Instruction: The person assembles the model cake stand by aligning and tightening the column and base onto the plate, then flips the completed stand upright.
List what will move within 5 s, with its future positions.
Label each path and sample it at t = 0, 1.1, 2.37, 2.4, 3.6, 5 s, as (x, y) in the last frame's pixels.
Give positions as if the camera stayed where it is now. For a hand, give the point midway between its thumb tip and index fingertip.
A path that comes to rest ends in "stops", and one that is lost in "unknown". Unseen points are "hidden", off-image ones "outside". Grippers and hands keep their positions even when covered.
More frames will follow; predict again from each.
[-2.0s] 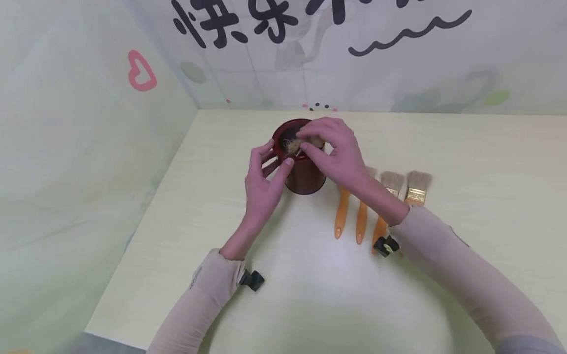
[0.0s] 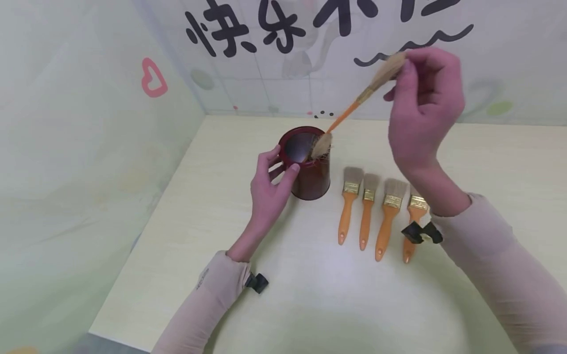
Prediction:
narrow orange-handled paintbrush: (361, 98) (444, 198) (443, 221) (443, 221) (440, 226) (440, 226)
right hand: (397, 57) (453, 157) (445, 189) (446, 189) (415, 169) (317, 141)

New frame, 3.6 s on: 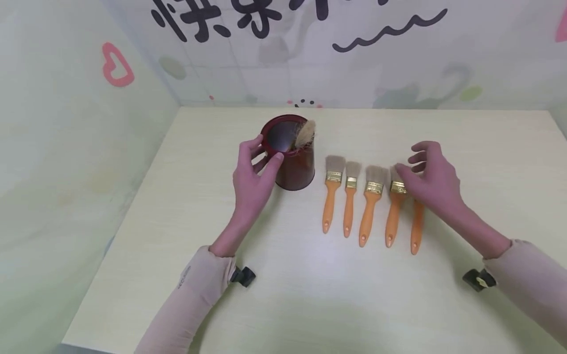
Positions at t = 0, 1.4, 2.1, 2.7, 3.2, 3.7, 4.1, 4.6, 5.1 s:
wide orange-handled paintbrush: (304, 137) (301, 135) (300, 131) (315, 118) (344, 115) (411, 132) (454, 170) (465, 201) (445, 213)
right hand: (395, 157) (297, 131) (304, 118) (334, 98) (379, 94) (452, 117) (492, 143) (485, 168) (449, 174)

